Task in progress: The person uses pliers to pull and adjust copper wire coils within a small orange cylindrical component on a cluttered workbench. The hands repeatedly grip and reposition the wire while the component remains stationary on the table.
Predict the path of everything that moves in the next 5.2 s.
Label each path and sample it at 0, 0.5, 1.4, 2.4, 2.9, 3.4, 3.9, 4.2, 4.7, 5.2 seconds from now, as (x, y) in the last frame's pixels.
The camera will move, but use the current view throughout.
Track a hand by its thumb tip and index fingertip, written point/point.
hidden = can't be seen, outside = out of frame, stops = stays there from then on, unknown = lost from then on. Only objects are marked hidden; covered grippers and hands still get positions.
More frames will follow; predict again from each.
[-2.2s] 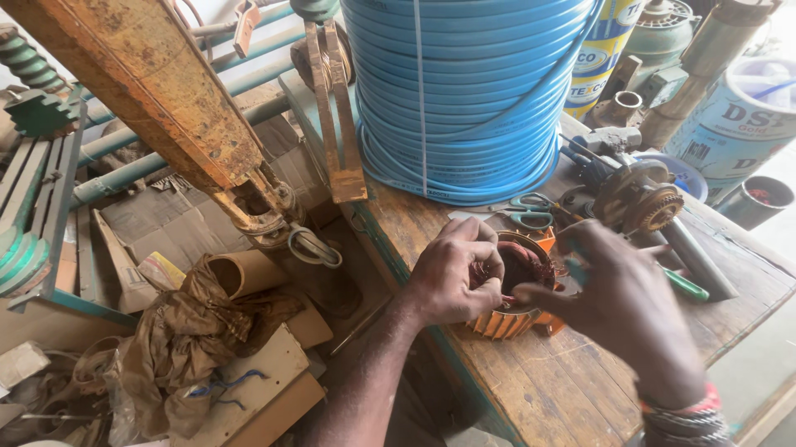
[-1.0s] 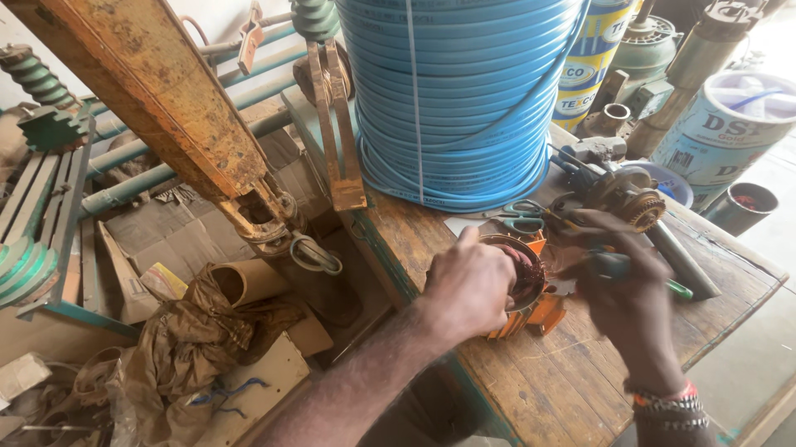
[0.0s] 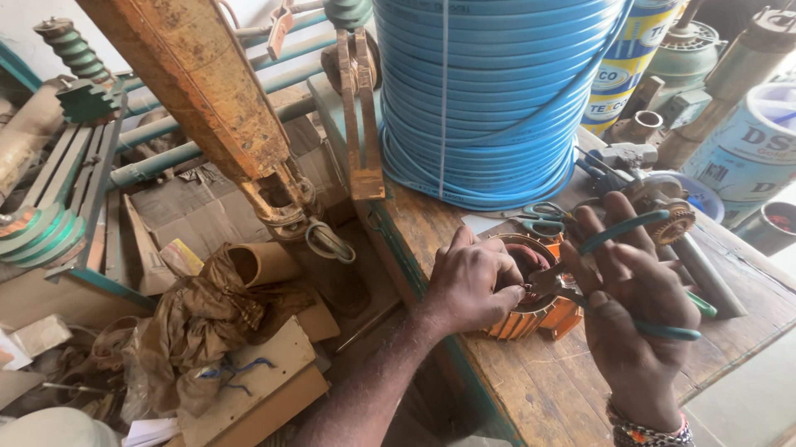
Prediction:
teal-handled cutting pliers: (582, 278) (581, 284) (587, 266) (599, 270) (595, 272) (602, 280) (601, 277) (593, 275) (586, 268) (673, 293)
right hand: (598, 293)/(617, 261) (615, 287)/(646, 256) (552, 274)/(593, 235) (626, 270)/(680, 211) (614, 289)/(689, 201) (632, 272)/(663, 259) (629, 294)/(667, 231) (620, 292)/(650, 231) (607, 291)/(652, 233) outside/(786, 283)

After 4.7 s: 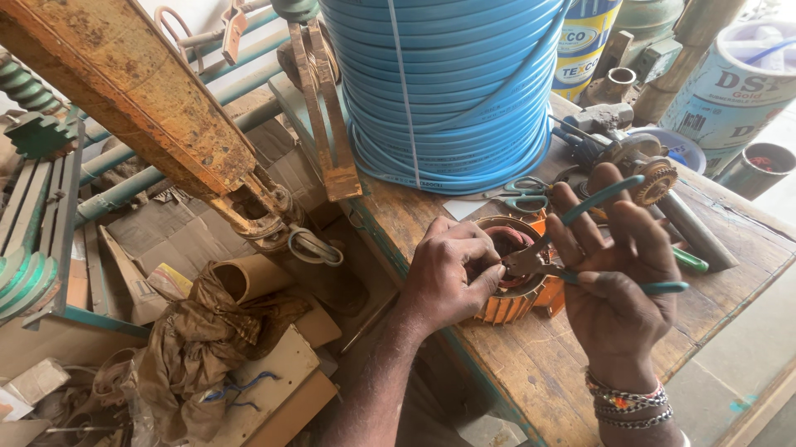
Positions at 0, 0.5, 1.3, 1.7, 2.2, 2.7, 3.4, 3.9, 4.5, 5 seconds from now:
teal-handled cutting pliers: (566, 251) (658, 265) (542, 253) (553, 253) (556, 251) (588, 255) (638, 266) (559, 250) (555, 251) (568, 268)
left hand: (498, 270)/(492, 268) (498, 274)/(492, 273) (478, 267)/(502, 269) (509, 307)/(488, 281) (507, 289)/(507, 285) (509, 272)/(497, 273) (505, 293)/(494, 276) (506, 275)/(495, 273) (497, 277)/(494, 269) (498, 286)/(491, 277)
right hand: (591, 271)/(628, 206) outside/(773, 243) (519, 257)/(523, 243) (526, 252)/(533, 258) (528, 246)/(529, 242) (562, 237)/(574, 222) (665, 288)/(727, 219) (577, 272)/(611, 224) (564, 265)/(611, 211) (702, 229)/(641, 243)

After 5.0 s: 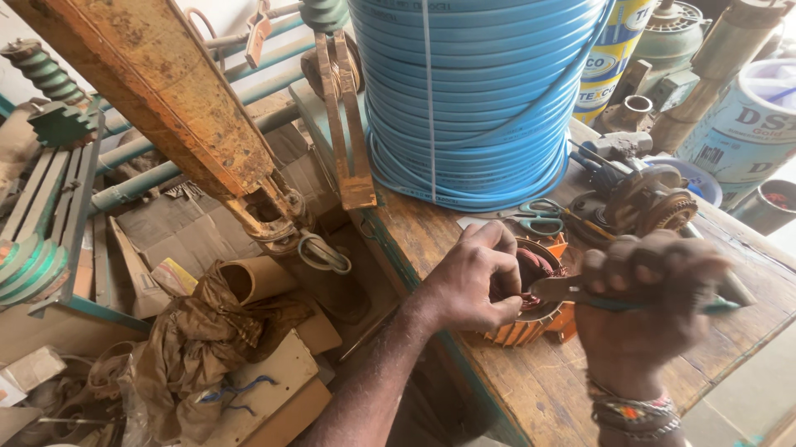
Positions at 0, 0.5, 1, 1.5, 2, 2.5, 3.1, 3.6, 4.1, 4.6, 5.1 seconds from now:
teal-handled cutting pliers: (595, 294) (707, 322) (634, 319) (609, 291) (574, 286) (568, 287) (662, 300) (572, 273) (641, 284) (641, 267) (570, 279)
left hand: (518, 306)/(510, 296) (517, 284)/(507, 287) (533, 302)/(518, 284) (512, 292)/(514, 282) (522, 293)/(515, 289) (517, 295)/(513, 290) (524, 304)/(512, 292) (516, 284)/(506, 284) (520, 304)/(515, 298) (512, 296)/(507, 293) (508, 297)/(503, 293)
right hand: (740, 266)/(674, 275) (707, 309)/(723, 303) (644, 319)/(632, 288) (630, 328)/(681, 268) (586, 323)/(623, 252) (592, 307)/(624, 247) (660, 284)/(678, 245) (531, 287)/(567, 254) (611, 269)/(636, 241) (649, 266)/(662, 215) (590, 292)/(637, 201)

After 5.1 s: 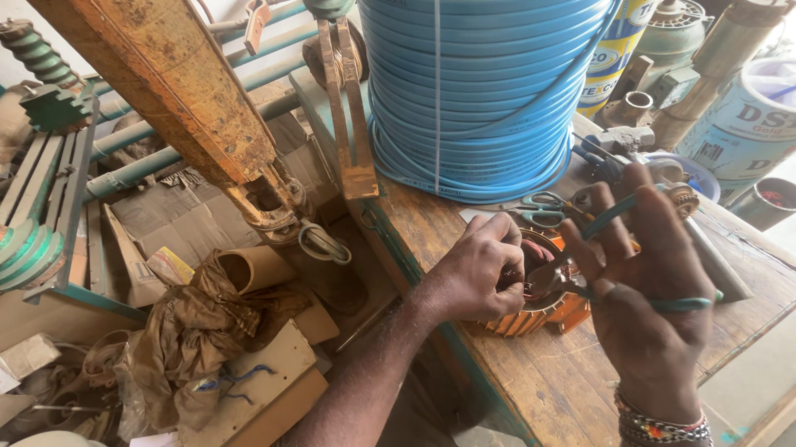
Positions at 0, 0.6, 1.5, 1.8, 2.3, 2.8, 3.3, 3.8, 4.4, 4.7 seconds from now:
teal-handled cutting pliers: (582, 271) (633, 290) (572, 272) (578, 278) (596, 281) (664, 351) (625, 339) (623, 276) (588, 284) (662, 308)
orange motor stator with copper coils: (527, 283) (533, 285) (521, 292) (521, 294) (541, 301) (531, 296) (531, 282) stops
left hand: (513, 289)/(508, 286) (515, 293)/(512, 286) (506, 283)/(513, 279) (516, 284)/(524, 284) (525, 290)/(548, 289) (548, 320)/(549, 309) (537, 273)/(526, 274) (515, 292)/(515, 285) (512, 296)/(512, 289) (515, 300)/(510, 289)
right hand: (602, 284)/(652, 193) (729, 280)/(780, 239) (541, 278)/(541, 255) (540, 286)/(540, 251) (573, 276)/(572, 260) (656, 308)/(678, 309) (637, 340)/(628, 290) (640, 301)/(681, 282) (657, 306)/(679, 227) outside/(714, 312)

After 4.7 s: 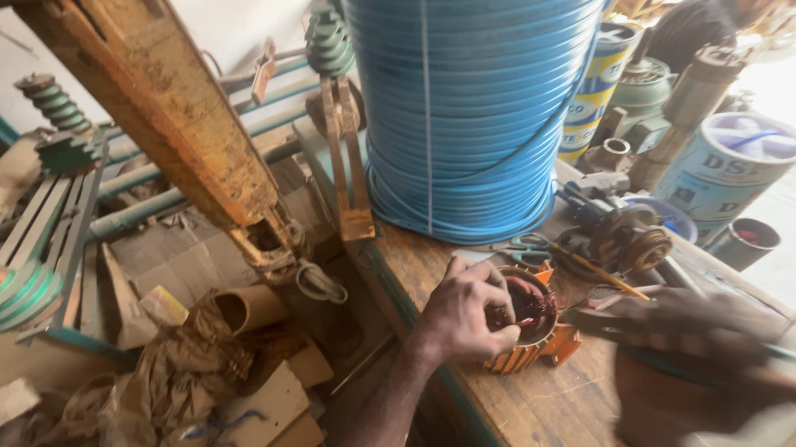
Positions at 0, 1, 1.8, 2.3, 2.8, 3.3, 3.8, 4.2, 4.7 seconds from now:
teal-handled cutting pliers: (634, 335) (533, 362) (558, 398) (550, 353) (532, 393) (617, 393) (588, 340) (583, 358) (570, 388)
orange motor stator with copper coils: (520, 319) (487, 350) (487, 338) (491, 336) (512, 320) (518, 319) (513, 313) (512, 318) (509, 318)
left hand: (504, 331)/(499, 320) (462, 289)/(478, 259) (502, 216)/(487, 197) (445, 316)/(443, 297) (492, 274)/(503, 268) (518, 342)/(509, 336) (531, 329)/(523, 333) (522, 312)/(515, 318) (526, 330)/(514, 327)
right hand: (759, 358)/(679, 338) (509, 359)/(536, 339) (521, 404)/(538, 367) (515, 354)/(528, 325) (509, 381)/(539, 356) (602, 361)/(620, 368) (583, 346)/(569, 307) (568, 358)/(549, 323) (598, 396)/(568, 373)

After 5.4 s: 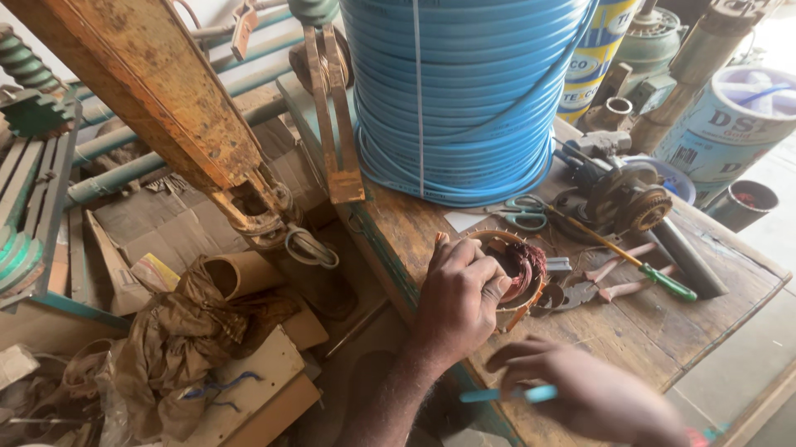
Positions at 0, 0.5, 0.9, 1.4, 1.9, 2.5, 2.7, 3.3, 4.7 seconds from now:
teal-handled cutting pliers: (516, 395) (541, 406) (648, 319) (579, 283) (584, 277) (589, 274) (548, 273) (571, 246) (580, 274)
left hand: (511, 276)/(501, 281) (512, 274)/(503, 280) (514, 279)/(503, 282) (505, 275)/(502, 277) (505, 276)/(501, 275) (504, 276)/(489, 281) (484, 272)/(482, 280) (490, 279)/(504, 267) (509, 287)/(496, 282)
right hand: (521, 404)/(503, 398) (496, 414)/(498, 408) (657, 334)/(699, 291) (578, 310)/(617, 296) (639, 283)/(703, 215) (535, 274)/(573, 232) (501, 294)/(526, 218) (542, 237)/(551, 222) (592, 309)/(624, 299)

